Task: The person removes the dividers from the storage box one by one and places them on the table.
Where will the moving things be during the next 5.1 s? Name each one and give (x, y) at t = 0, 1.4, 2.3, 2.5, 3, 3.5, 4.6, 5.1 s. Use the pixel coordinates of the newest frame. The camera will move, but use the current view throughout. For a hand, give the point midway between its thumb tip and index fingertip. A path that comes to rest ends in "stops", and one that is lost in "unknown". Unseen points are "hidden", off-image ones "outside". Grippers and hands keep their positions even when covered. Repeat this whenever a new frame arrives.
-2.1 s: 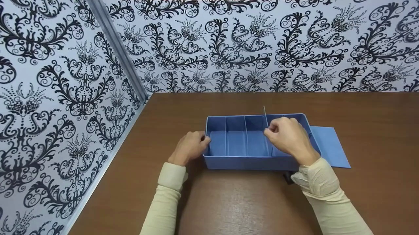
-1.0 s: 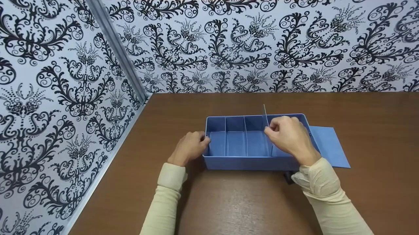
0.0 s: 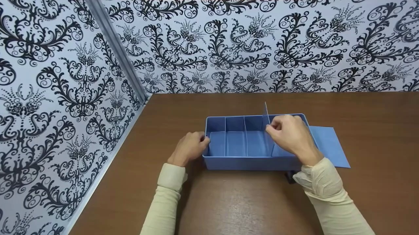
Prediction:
blue plastic divider: (268, 127) (268, 128) (282, 123) (286, 121) (297, 118) (313, 114) (343, 115) (362, 119)
right hand: (270, 131) (273, 129) (288, 121) (293, 119) (305, 117) (322, 114) (354, 115) (373, 120)

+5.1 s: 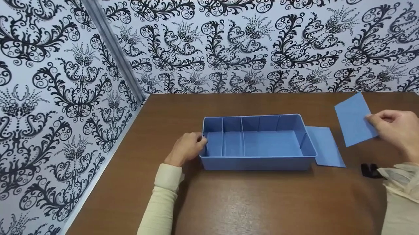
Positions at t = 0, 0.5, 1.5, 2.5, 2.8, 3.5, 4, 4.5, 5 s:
blue plastic divider: (356, 119) (360, 122) (357, 132) (356, 136) (356, 137) (355, 139) (354, 140) stops
right hand: (368, 120) (371, 123) (371, 132) (371, 136) (371, 137) unknown

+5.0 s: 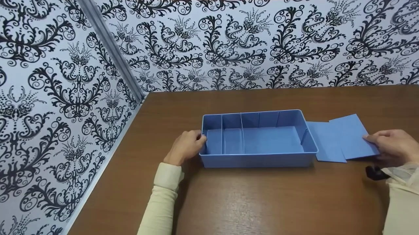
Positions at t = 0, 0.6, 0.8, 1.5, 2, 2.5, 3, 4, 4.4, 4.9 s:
blue plastic divider: (354, 136) (351, 137) (351, 137) (351, 138) (350, 139) (349, 140) (349, 140) (345, 140) stops
right hand: (367, 142) (365, 144) (366, 144) (365, 147) (365, 148) (366, 149) (365, 148) (365, 136) (357, 125) (314, 118)

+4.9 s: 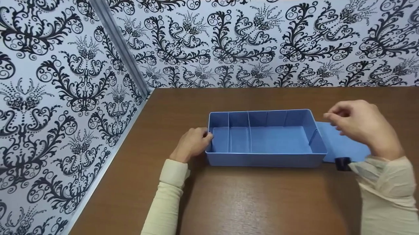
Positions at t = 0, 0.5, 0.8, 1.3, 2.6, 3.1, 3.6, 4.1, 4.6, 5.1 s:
right hand: (325, 119) (280, 119) (269, 119) (263, 123) (252, 131) (251, 132) (250, 135) (249, 138) stops

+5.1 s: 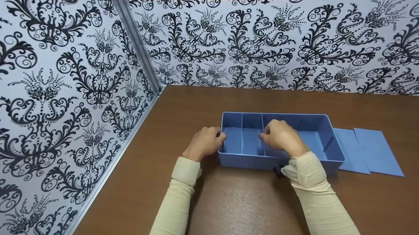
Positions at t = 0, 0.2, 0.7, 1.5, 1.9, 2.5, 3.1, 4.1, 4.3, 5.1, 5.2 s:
right hand: (265, 142) (265, 141) (265, 141) (265, 139) (266, 138) (266, 136) (268, 134) (267, 132) stops

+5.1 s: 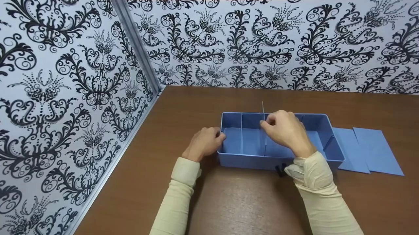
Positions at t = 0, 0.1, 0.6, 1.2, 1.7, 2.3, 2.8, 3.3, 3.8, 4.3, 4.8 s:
blue plastic divider: (264, 128) (264, 128) (266, 127) (265, 127) (265, 126) (265, 126) (267, 122) (268, 117) (285, 114) (308, 111) (324, 111)
right hand: (267, 129) (267, 129) (268, 129) (268, 128) (270, 126) (271, 124) (274, 121) (278, 118) (294, 114) (320, 113) (338, 113)

